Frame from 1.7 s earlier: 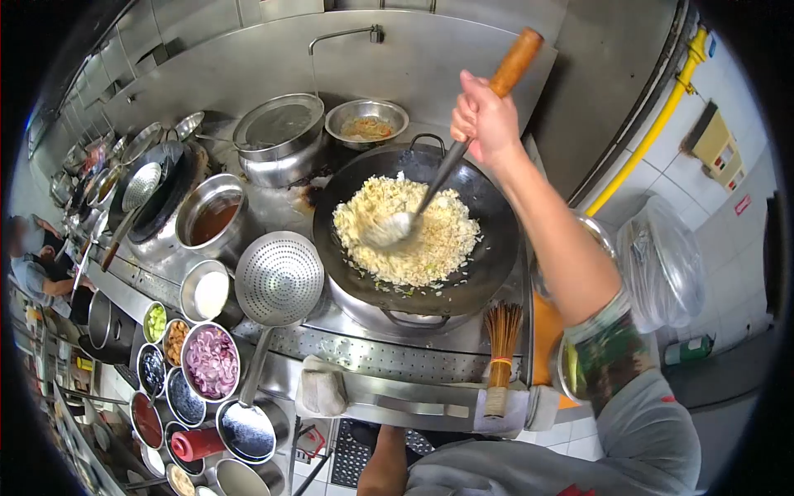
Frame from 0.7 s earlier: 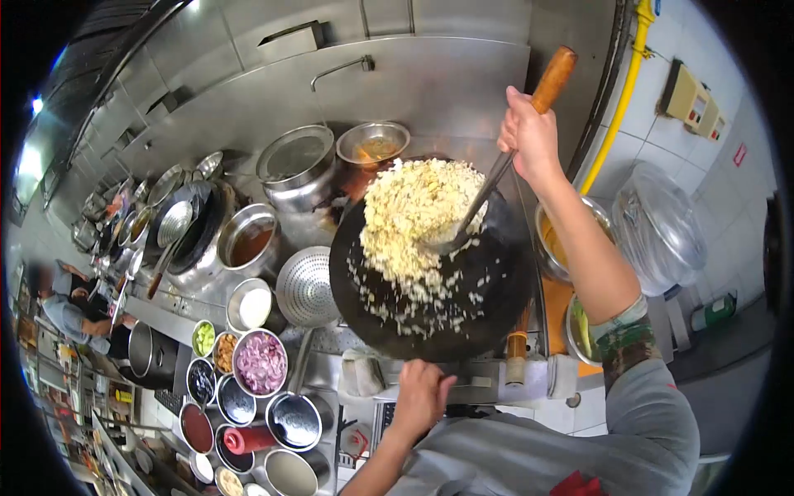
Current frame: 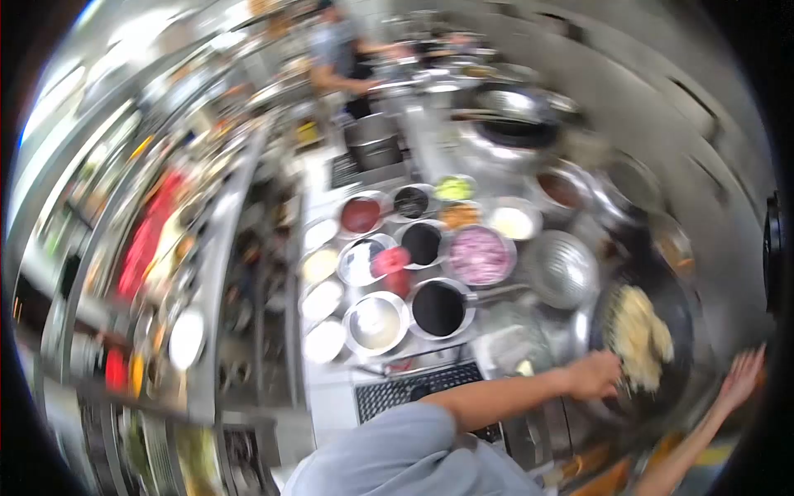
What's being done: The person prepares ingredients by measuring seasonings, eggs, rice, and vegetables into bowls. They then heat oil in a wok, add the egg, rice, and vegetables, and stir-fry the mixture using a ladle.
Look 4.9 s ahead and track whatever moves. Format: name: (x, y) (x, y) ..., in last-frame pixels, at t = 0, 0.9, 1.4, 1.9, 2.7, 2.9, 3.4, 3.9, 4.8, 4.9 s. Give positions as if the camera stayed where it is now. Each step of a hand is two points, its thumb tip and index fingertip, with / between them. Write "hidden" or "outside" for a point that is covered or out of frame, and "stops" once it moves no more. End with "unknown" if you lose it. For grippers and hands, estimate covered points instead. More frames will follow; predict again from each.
steel ladle with wooden handle: hidden (708, 371) (723, 369) (707, 346) (700, 350) (717, 369) (724, 357) (711, 360) (664, 413) (643, 411)
black wok with fried rice: (641, 337) (632, 357) (647, 349) (659, 346) (653, 342) (652, 346) (672, 346) (665, 349) (658, 336) (657, 336)
left hand: (610, 394)/(610, 380) (563, 426)/(564, 415) (607, 400)/(610, 391) (619, 396)/(626, 383) (587, 403)/(588, 394) (591, 398)/(590, 389) (613, 385)/(625, 368) (613, 400)/(615, 392) (609, 380)/(614, 373) (607, 384)/(613, 375)

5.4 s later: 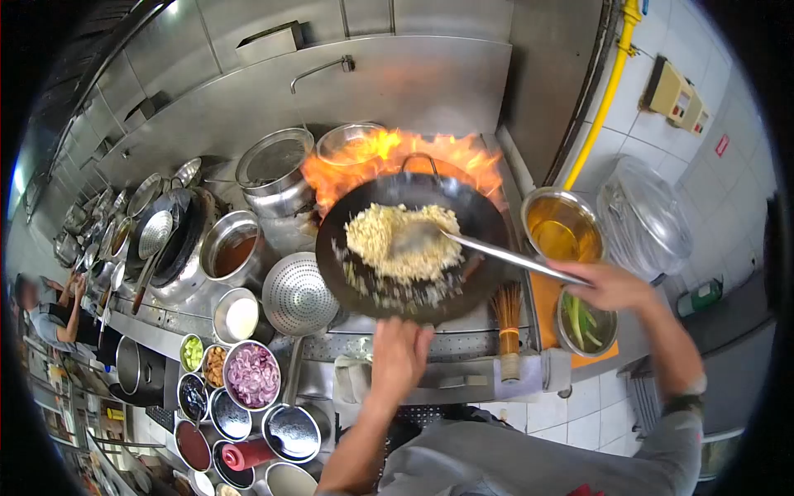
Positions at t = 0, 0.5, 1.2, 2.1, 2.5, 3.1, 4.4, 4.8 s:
steel ladle with wooden handle: (509, 257) (520, 282) (489, 276) (449, 170) (461, 173) (464, 183) (426, 173) (468, 180)
black wok with fried rice: (412, 248) (411, 271) (412, 229) stops
left hand: (429, 335)/(420, 333) (440, 355)/(434, 353) (434, 309)/(426, 306) (357, 254)/(355, 248) (358, 241)/(356, 238) (359, 234)/(353, 233) (442, 303)/(430, 291) (442, 328)/(434, 329)
right hand: (578, 291)/(553, 262) (594, 309)/(570, 284) (526, 296)/(507, 271) (427, 121)/(439, 147) (441, 150)/(452, 180) (443, 163)/(453, 191) (410, 128)/(423, 151) (460, 124)/(467, 145)

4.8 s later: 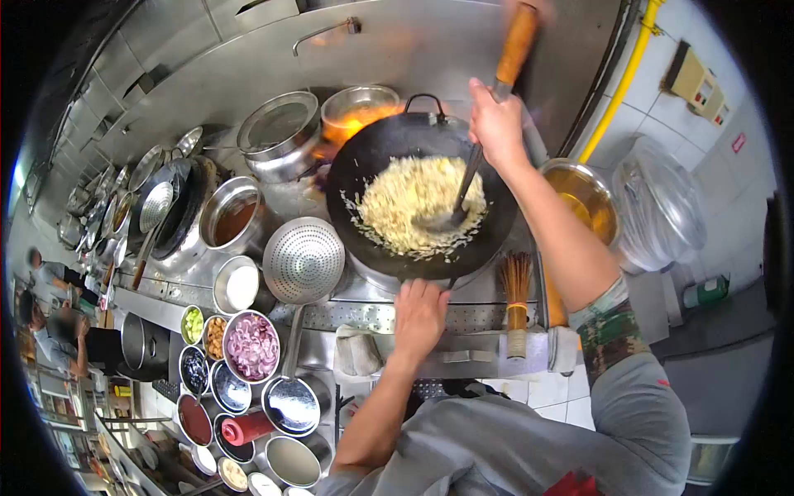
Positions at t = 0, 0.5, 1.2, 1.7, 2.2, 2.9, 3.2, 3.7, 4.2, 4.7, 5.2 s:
steel ladle with wooden handle: (481, 143) (485, 148) (459, 134) (497, 119) (487, 142) (509, 125) (472, 130) (456, 139) (470, 142) (469, 143) (432, 131)
black wok with fried rice: (422, 197) (424, 219) (418, 198) stops
left hand: (449, 301)/(440, 301) (440, 335)/(428, 336) (440, 276)/(434, 273) (440, 275)/(433, 272) (445, 311)/(438, 309) (437, 288)/(430, 282) (432, 362)/(426, 341) (394, 404)/(398, 408) (362, 206)/(357, 207) (363, 208)/(359, 209) (512, 390)/(533, 287)
right hand: (473, 82)/(481, 105) (475, 92)/(482, 122) (455, 84)/(466, 105) (484, 58)/(500, 81) (483, 82)/(488, 103) (511, 52)/(523, 83) (466, 73)/(477, 99) (433, 97)/(450, 118) (460, 109)/(467, 136) (457, 117)/(462, 147) (418, 93)/(431, 119)

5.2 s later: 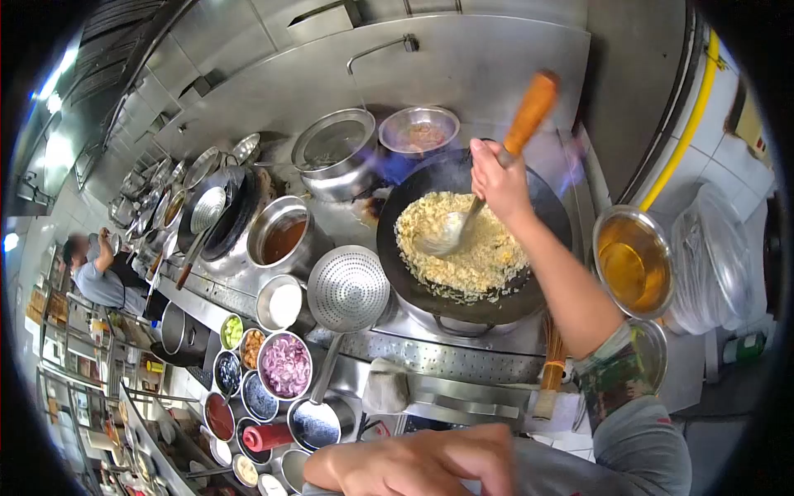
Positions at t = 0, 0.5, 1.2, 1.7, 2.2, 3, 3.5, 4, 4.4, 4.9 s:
steel ladle with wooden handle: (486, 186) (546, 187) (537, 209) (524, 180) (542, 231) (539, 300) (570, 301) (574, 310) (565, 309) (539, 280)
black wok with fried rice: (474, 237) (473, 275) (473, 267) (473, 241) (473, 241) (473, 241) (480, 240) (469, 297) (470, 285) (475, 238)
folded grey cloth: (386, 387) (386, 387) (386, 387) (386, 387) (387, 379) (444, 341) (462, 340) (447, 411) (452, 401) (457, 334)
left hand: outside/(513, 472) (485, 380)/(475, 377) (466, 384)/(457, 381) (445, 367)/(430, 335) (398, 387)/(375, 377) (420, 312)/(455, 320) (464, 324)/(469, 321) (448, 395)/(460, 385) (453, 387)/(464, 378) (457, 313)/(470, 315)
right hand: (473, 140)/(486, 171) (530, 97)/(545, 121) (520, 145)/(532, 184) (515, 130)/(526, 161) (545, 190)/(549, 216) (582, 360)/(568, 315) (611, 350)/(603, 316) (621, 354)/(613, 323) (591, 361)/(591, 325) (551, 309)/(549, 290)

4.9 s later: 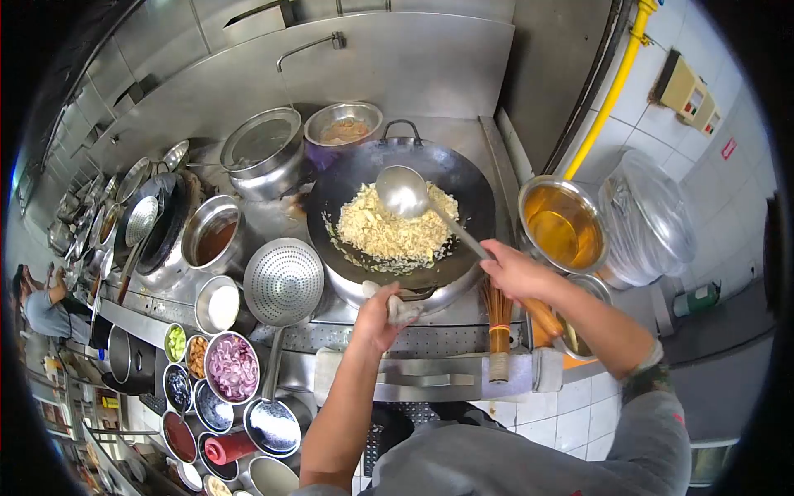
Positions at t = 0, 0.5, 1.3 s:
steel ladle with wooden handle: (469, 241) (505, 266) (506, 249)
black wok with fried rice: (402, 215) (406, 241) (403, 250)
folded grey cloth: (396, 305) (411, 335) (417, 361)
left hand: (393, 284)/(406, 286) (404, 315)/(416, 315) (407, 357)/(413, 346)
right hand: (485, 266)/(480, 250) (566, 291)/(544, 264) (560, 309)/(548, 280)

